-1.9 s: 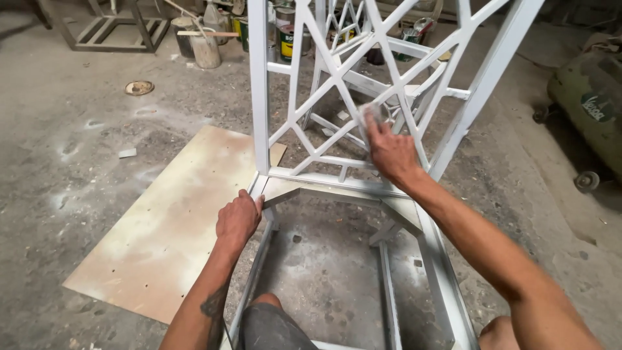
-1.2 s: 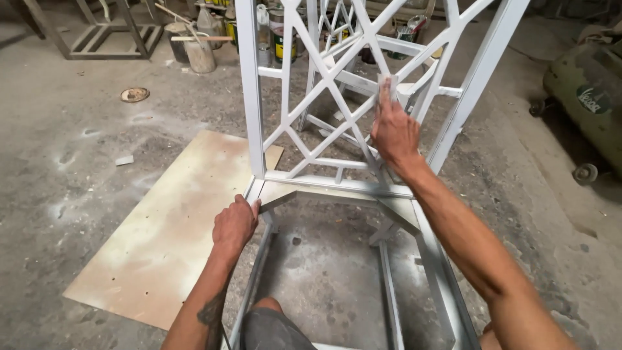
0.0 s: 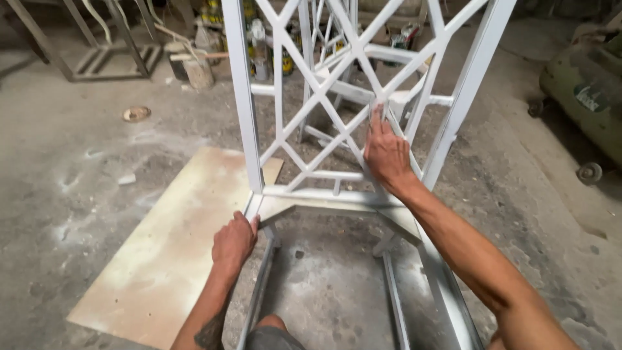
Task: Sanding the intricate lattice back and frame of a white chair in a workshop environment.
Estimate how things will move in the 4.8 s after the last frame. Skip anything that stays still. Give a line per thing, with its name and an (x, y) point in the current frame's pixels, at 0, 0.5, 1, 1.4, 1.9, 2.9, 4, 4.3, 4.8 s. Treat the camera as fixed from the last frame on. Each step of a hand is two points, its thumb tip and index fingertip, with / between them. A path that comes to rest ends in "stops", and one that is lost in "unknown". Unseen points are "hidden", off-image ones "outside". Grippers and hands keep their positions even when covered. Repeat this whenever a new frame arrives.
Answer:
small grey-white sandpaper piece: (378, 109) (384, 85) (381, 98) (380, 126) (385, 129) (391, 105) (359, 175) (384, 87) (375, 57)
left hand: (256, 218)/(239, 224) (257, 217)/(240, 224) (257, 216)/(240, 224) (257, 217)/(241, 224) (257, 216)/(240, 223) (258, 217)/(241, 224) (346, 166)/(348, 173) (261, 204)/(242, 194) (263, 205)/(247, 194)
right hand: (369, 126)/(376, 97) (370, 117)/(378, 88) (371, 119)/(378, 91) (371, 144)/(376, 119) (371, 143)/(379, 121) (385, 104)/(373, 116) (349, 173)/(349, 171) (379, 97)/(384, 99) (356, 79)/(371, 71)

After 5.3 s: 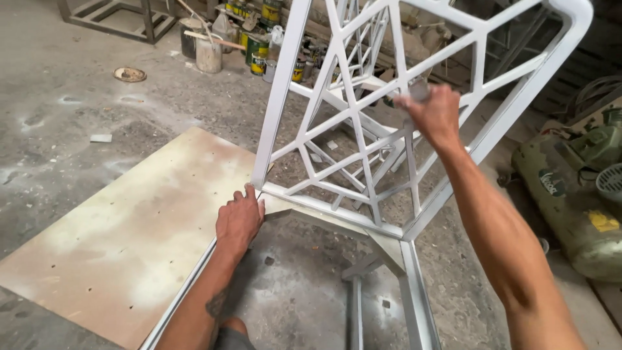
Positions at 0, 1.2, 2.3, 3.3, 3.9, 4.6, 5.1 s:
small grey-white sandpaper piece: (417, 93) (415, 78) (411, 79) (394, 16) outside (412, 114) (394, 22)
left hand: (261, 201)/(247, 188) (261, 201)/(245, 187) (260, 200)/(247, 186) (259, 198)/(246, 184) (260, 200)/(246, 185) (296, 189)/(285, 170) (386, 48)/(396, 12)
right hand: (394, 107)/(407, 115) (402, 108)/(402, 70) (400, 94)/(414, 78) (391, 29)/(394, 0) outside (418, 116)/(406, 120) (511, 116)/(536, 104)

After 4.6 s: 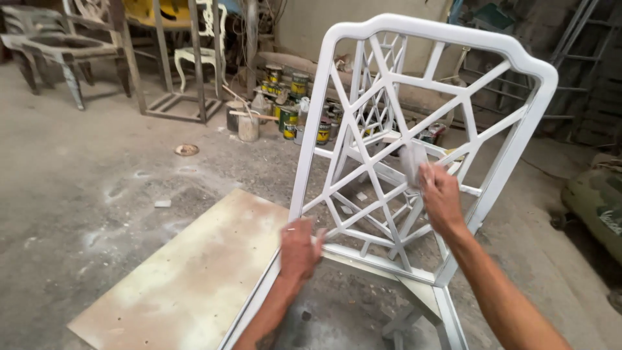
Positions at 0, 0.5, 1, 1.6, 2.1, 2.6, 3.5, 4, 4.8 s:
small grey-white sandpaper piece: (413, 161) (386, 97) (387, 60) (393, 79) (388, 45) (396, 75) (382, 81) (406, 82) (427, 93)
left hand: (323, 232)/(313, 217) (383, 115)/(385, 91) (398, 80)/(388, 59) (378, 109)/(392, 70) (373, 83)/(386, 45) (382, 98)/(393, 63) (387, 101)/(398, 70) (406, 106)/(418, 70) (421, 115)/(445, 80)
right hand: (418, 162)/(409, 166) (500, 155)/(518, 144) (497, 159)/(524, 155) (495, 160)/(523, 156) (495, 163)/(523, 157) (494, 162)/(523, 155) (489, 162)/(518, 155) (492, 161)/(521, 154) (494, 163)/(520, 155)

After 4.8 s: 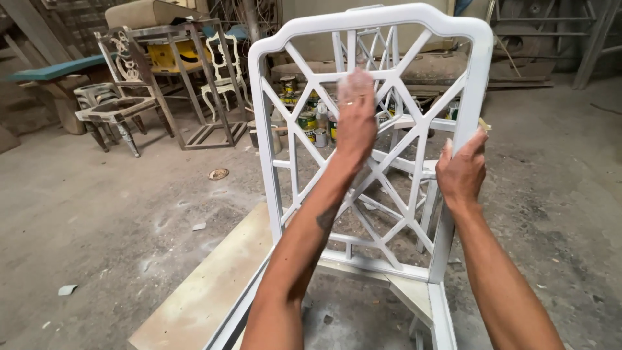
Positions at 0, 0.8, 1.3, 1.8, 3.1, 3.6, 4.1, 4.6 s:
small grey-white sandpaper piece: (352, 87) (374, 78) (296, 85) (363, 168) (385, 99) (383, 99) (406, 93) (397, 92)
left hand: (354, 110)/(364, 70) (363, 107)/(379, 67) (307, 107)/(313, 67) (351, 160)/(357, 165) (269, 262)/(262, 274) stops
right hand: (450, 144)/(476, 129) (449, 143)/(480, 129) (445, 142)/(475, 129) (384, 177)/(404, 148) (377, 89)/(381, 105) (376, 87)/(375, 100) (398, 85)/(405, 88) (382, 105)/(390, 75)

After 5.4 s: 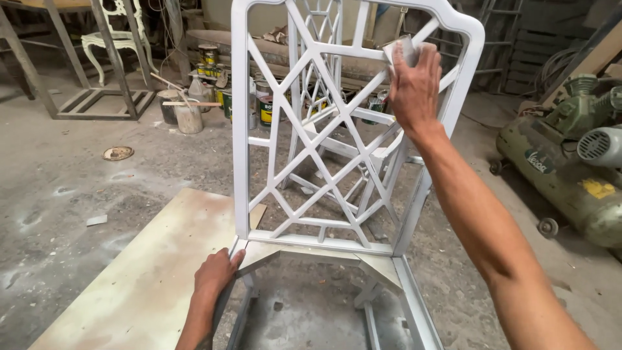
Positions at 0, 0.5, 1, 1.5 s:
right hand: (390, 69)/(397, 46) (390, 69)/(401, 45) (397, 66)/(403, 47) (382, 70)/(384, 46)

